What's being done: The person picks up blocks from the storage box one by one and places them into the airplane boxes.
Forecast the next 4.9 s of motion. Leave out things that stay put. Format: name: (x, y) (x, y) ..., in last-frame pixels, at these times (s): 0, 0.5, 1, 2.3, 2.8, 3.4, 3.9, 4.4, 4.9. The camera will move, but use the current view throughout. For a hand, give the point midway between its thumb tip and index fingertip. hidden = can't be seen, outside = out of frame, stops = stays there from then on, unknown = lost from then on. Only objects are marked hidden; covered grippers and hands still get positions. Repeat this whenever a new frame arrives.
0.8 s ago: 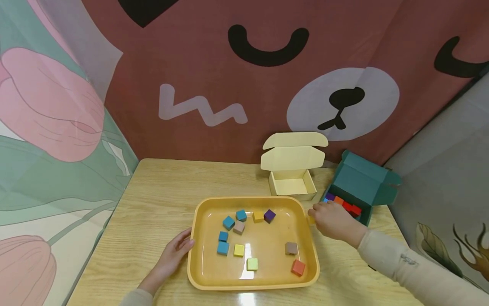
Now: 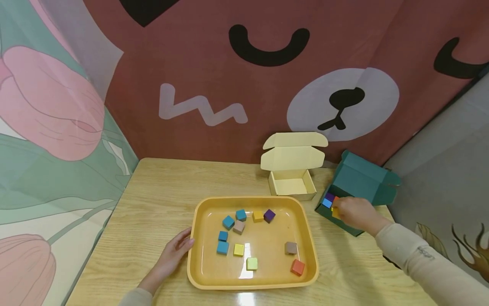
right hand: (340, 214) (347, 211) (347, 212) (345, 212) (342, 208) (334, 203) (325, 206) (314, 214) (301, 230)

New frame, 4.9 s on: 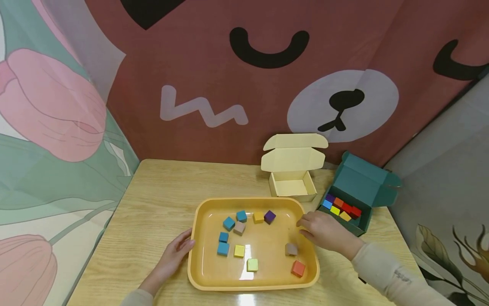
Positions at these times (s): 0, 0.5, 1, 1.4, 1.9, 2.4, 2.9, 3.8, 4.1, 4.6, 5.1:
brown block: (291, 250) (291, 250) (291, 250) (290, 250) (290, 251) (290, 251) (294, 238) (311, 224) (319, 223) (332, 221) (346, 217)
right hand: (301, 231) (293, 243) (289, 249) (290, 251) (290, 253) (292, 251) (295, 239) (314, 229) (323, 231) (335, 225) (347, 222)

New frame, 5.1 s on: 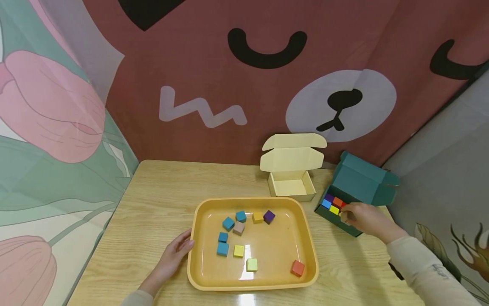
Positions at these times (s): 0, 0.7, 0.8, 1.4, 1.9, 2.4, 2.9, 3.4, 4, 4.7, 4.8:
brown block: (345, 217) (354, 217) stops
right hand: (346, 221) (356, 216) (356, 217) (353, 218) (351, 217) (353, 209) (339, 211) (326, 217) (319, 228) (313, 239) (314, 240)

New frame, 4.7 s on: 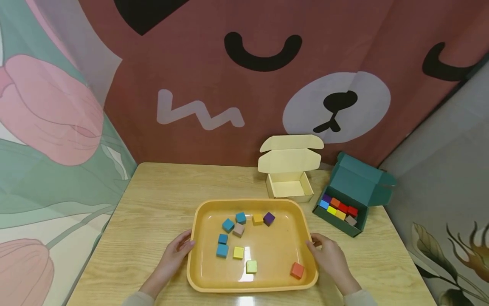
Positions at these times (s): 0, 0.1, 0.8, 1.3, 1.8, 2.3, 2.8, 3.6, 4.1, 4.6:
yellow plastic tray: (253, 246) (254, 246) (266, 246) stops
light green block: (251, 267) (251, 267) (251, 267) (251, 267) (251, 267) (251, 267) (264, 268) (281, 270) (290, 247) (298, 222)
left hand: (196, 236) (197, 236) (210, 234) (211, 231) (245, 229) (281, 257) (274, 276) (276, 268) (284, 248) (292, 225)
right hand: (311, 240) (312, 240) (325, 243) stops

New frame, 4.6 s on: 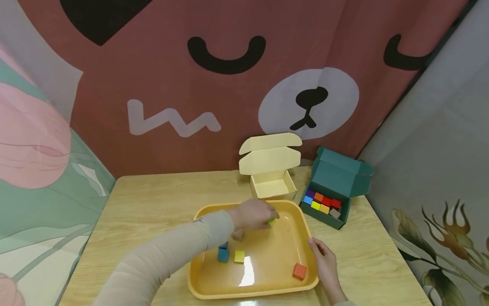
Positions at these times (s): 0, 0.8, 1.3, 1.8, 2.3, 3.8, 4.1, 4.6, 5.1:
light green block: (272, 222) (271, 184) (263, 178) hidden hidden hidden (248, 187) stops
left hand: (276, 225) (275, 184) (267, 179) (258, 182) (250, 187) (269, 198) (266, 208) (259, 233) (253, 254)

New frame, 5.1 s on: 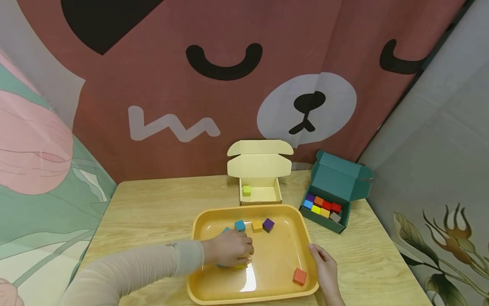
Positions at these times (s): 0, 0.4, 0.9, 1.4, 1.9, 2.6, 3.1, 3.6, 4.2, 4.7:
yellow block: (240, 266) (240, 266) (241, 265) (241, 265) (245, 255) (248, 222) (248, 204) (249, 193) stops
left hand: (252, 259) (248, 265) (243, 268) (244, 267) (248, 257) (252, 226) (253, 206) (252, 194) (252, 193) (248, 193)

